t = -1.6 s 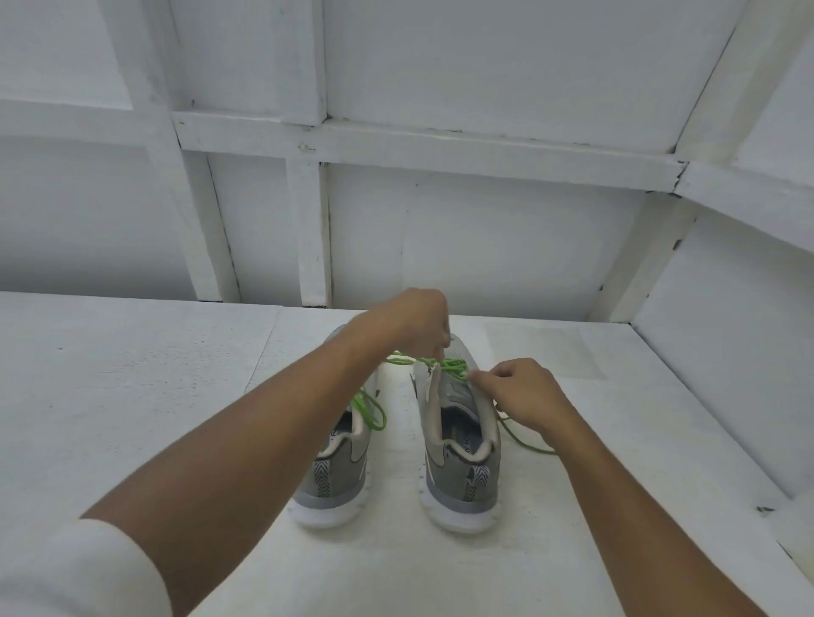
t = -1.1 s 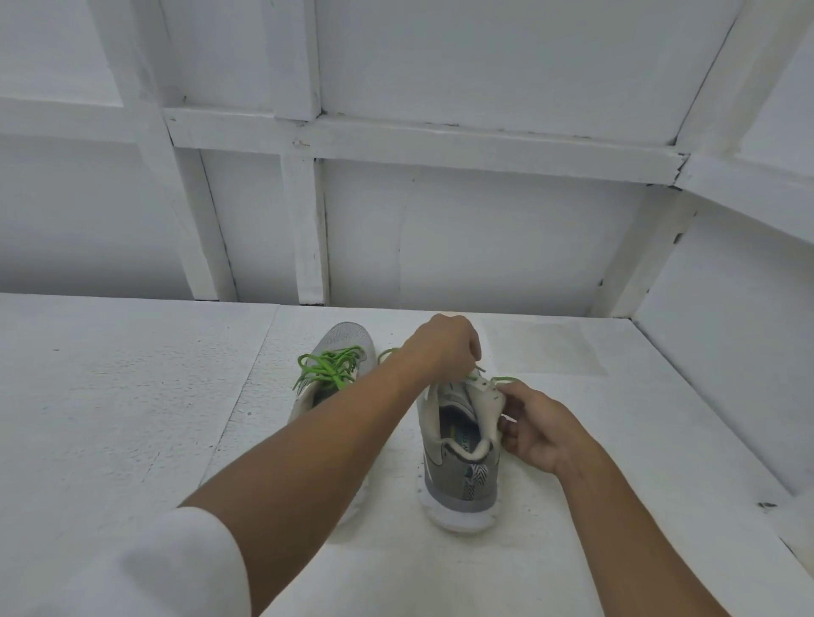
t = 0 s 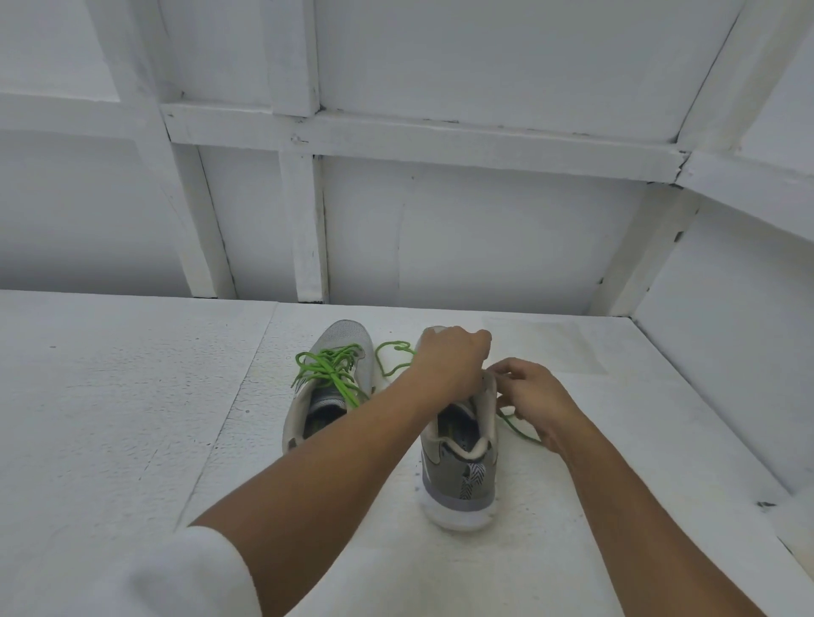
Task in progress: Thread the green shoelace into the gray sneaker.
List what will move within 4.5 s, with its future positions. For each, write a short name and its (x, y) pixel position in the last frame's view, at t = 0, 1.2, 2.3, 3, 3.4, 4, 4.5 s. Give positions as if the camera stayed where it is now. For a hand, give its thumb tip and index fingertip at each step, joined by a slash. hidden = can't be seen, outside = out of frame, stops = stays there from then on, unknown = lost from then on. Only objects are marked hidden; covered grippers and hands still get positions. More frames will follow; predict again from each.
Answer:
green shoelace: (493, 382) (508, 344) (504, 376) (480, 363) (520, 433) (486, 372) (434, 361)
left hand: (479, 358)/(478, 342) (420, 364)/(420, 365) (498, 351)/(476, 328) (551, 253)/(548, 241) (566, 383)/(562, 385) (440, 369)/(433, 362) (415, 369)/(428, 368)
right hand: (490, 375)/(481, 381) (599, 268)/(599, 265) (530, 338)/(520, 349) (528, 295)/(510, 295) (556, 257)/(541, 264) (493, 283)/(483, 296) (438, 362)/(435, 376)

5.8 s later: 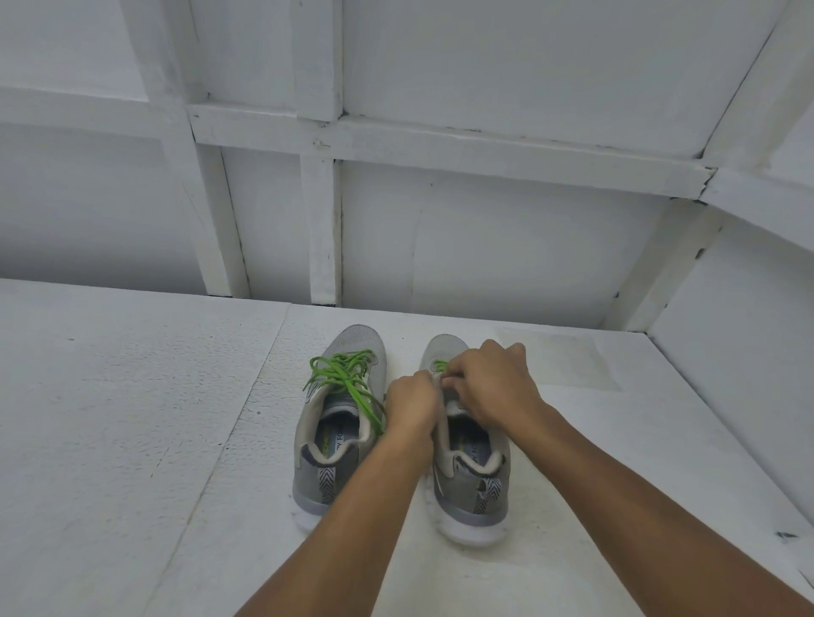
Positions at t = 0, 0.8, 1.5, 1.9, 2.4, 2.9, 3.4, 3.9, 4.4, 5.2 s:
green shoelace: (440, 368) (441, 369) (446, 368) (449, 369) (458, 374) (399, 361) (407, 365) (418, 368) (484, 383) (491, 380)
left hand: (434, 377)/(443, 386) (282, 209)/(290, 206) (386, 271)/(387, 287) (421, 285)/(409, 296) (459, 330)/(450, 350) (481, 369)/(485, 369) (485, 375)/(492, 375) (487, 378)/(491, 375) (480, 384)/(482, 360) (449, 385)/(441, 390)
right hand: (445, 368)/(441, 379) (481, 396)/(509, 358) (482, 402)/(496, 398) (490, 382)/(489, 404) (509, 398)/(493, 408) (510, 398)/(495, 409) (510, 400)/(496, 410) (505, 396)/(488, 409) (507, 387)/(498, 395) (524, 361)/(516, 372)

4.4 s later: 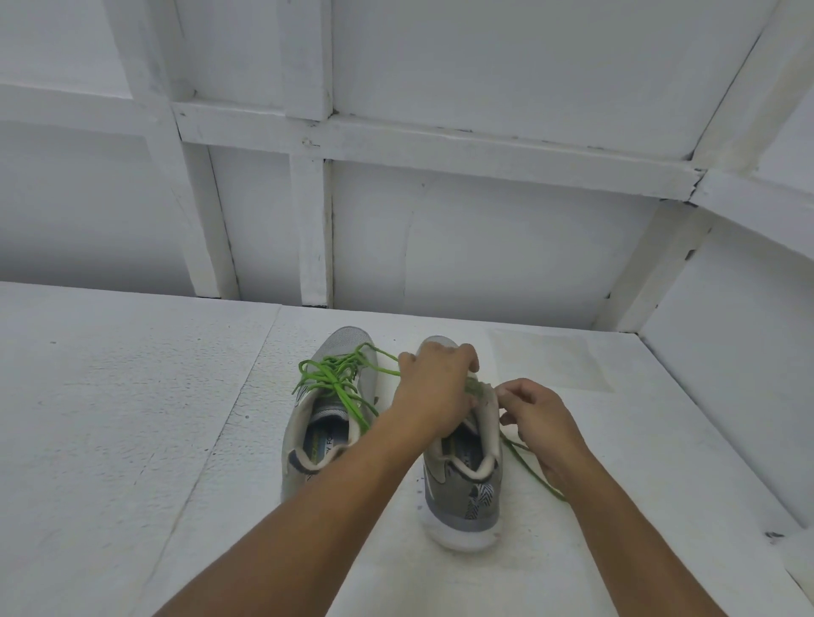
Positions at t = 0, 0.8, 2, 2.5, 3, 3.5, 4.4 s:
green shoelace: (476, 385) (483, 383) (484, 378) (483, 380) (490, 383) (438, 374) (430, 372)
left hand: (471, 387)/(474, 362) (440, 389)/(432, 394) (520, 286)/(518, 269) (544, 324)/(550, 302) (539, 430)/(550, 403) (431, 381)/(432, 383) (412, 398)/(432, 386)
right hand: (499, 390)/(490, 397) (516, 363)/(508, 375) (521, 387)/(525, 395) (523, 324)/(513, 333) (551, 254)/(540, 258) (445, 377)/(439, 378) (434, 383)/(428, 386)

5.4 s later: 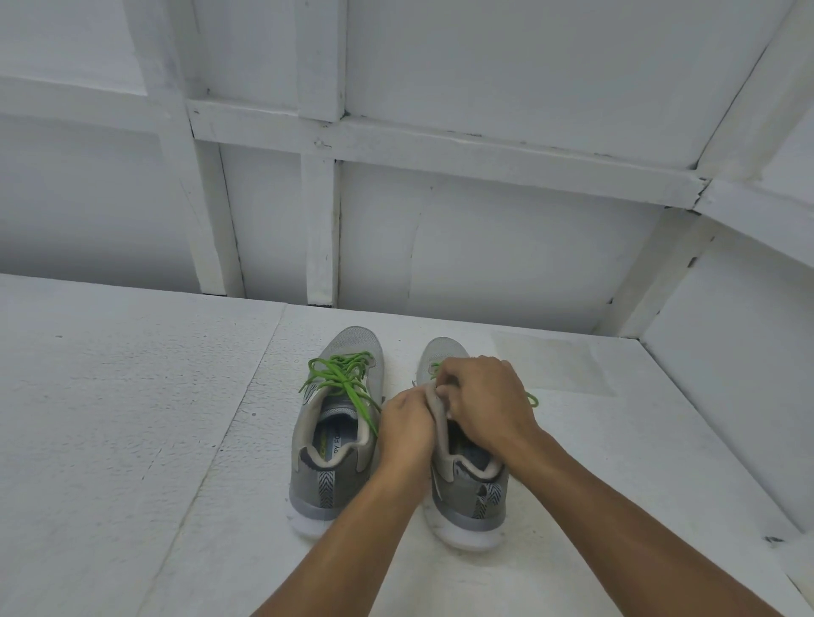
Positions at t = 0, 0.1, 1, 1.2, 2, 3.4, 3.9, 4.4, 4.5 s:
green shoelace: (438, 370) (441, 373) (466, 379) (458, 376) (458, 375) (408, 370) (414, 374) (484, 391) (481, 388)
left hand: (423, 400)/(447, 404) (431, 393)/(448, 395) (416, 385)/(417, 387) (373, 306)/(377, 310) (395, 281)/(397, 289) (483, 388)/(495, 392) (484, 385)/(485, 370) (458, 393)/(448, 343) (458, 392)/(446, 342)
right hand: (445, 378)/(438, 382) (449, 377)/(443, 375) (493, 410)/(516, 387) (493, 415)/(529, 382) (492, 392)/(489, 416) (503, 390)/(492, 420) (504, 401)/(493, 414) (613, 348)/(626, 350) (547, 364)/(543, 359)

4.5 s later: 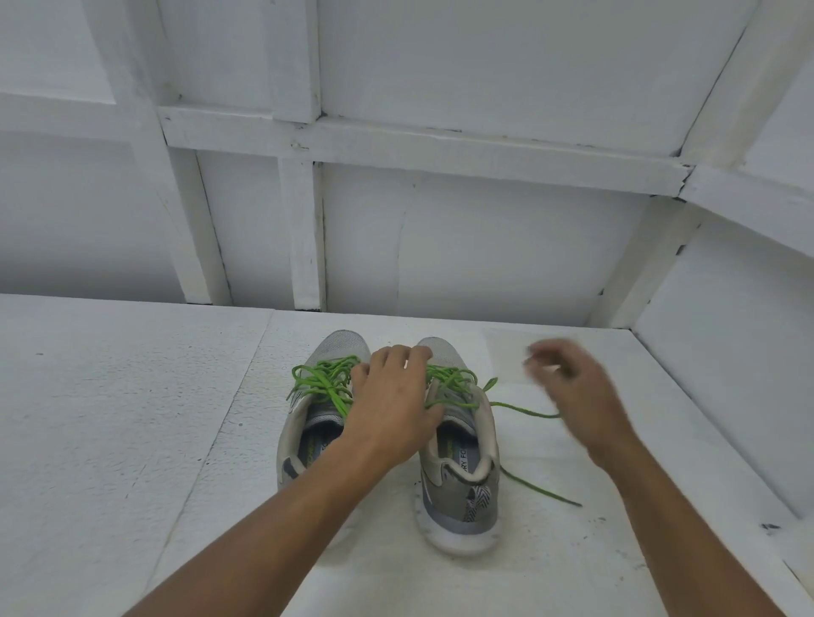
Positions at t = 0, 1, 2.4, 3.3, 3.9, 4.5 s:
green shoelace: (468, 388) (501, 432) (468, 388) (436, 382) (434, 383) (429, 377)
left hand: (445, 393)/(431, 342) (496, 382)/(507, 357) (431, 388)/(426, 397) (408, 400)/(422, 399) (409, 398)/(418, 396) (411, 392)/(421, 404)
right hand: (534, 360)/(530, 356) (530, 413)/(525, 408) (460, 337)/(450, 341) (440, 395)/(436, 401) (435, 392)/(434, 401) (436, 389)/(435, 391)

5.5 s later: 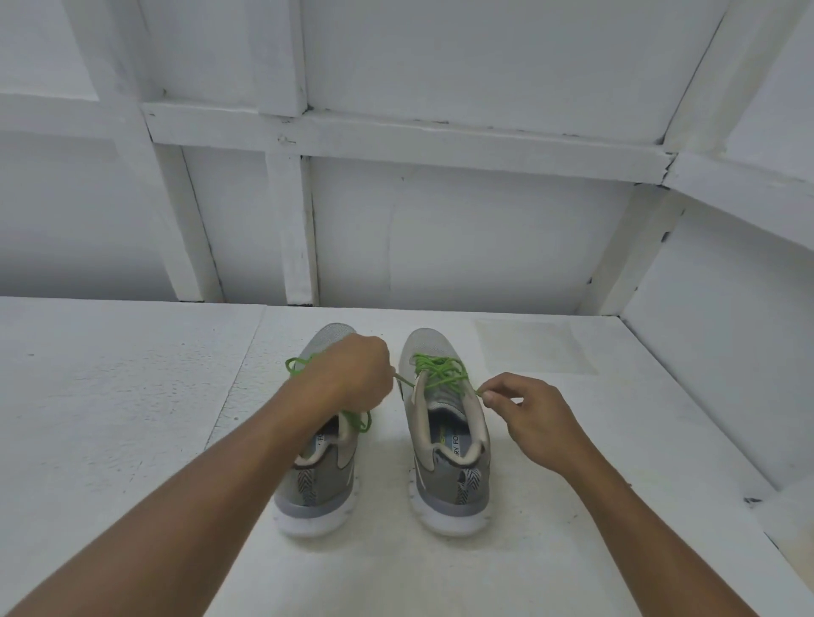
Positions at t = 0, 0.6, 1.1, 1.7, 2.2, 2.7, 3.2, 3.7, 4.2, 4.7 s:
left hand: (382, 366)/(373, 379) (429, 375)/(421, 366) (426, 381)/(417, 353) (420, 394)/(411, 383) (427, 390)/(434, 372) (444, 398)/(439, 376) (435, 388)/(428, 387) (434, 387)/(424, 386) (432, 390)/(422, 385) (432, 395)/(413, 373)
right hand: (484, 393)/(476, 397) (446, 408)/(442, 392) (442, 403)/(434, 392) (440, 404)/(434, 390) (448, 390)/(448, 397) (455, 405)/(460, 391) (460, 401)/(459, 389) (446, 396)/(466, 371) (459, 372)/(466, 375) (459, 394)/(467, 381)

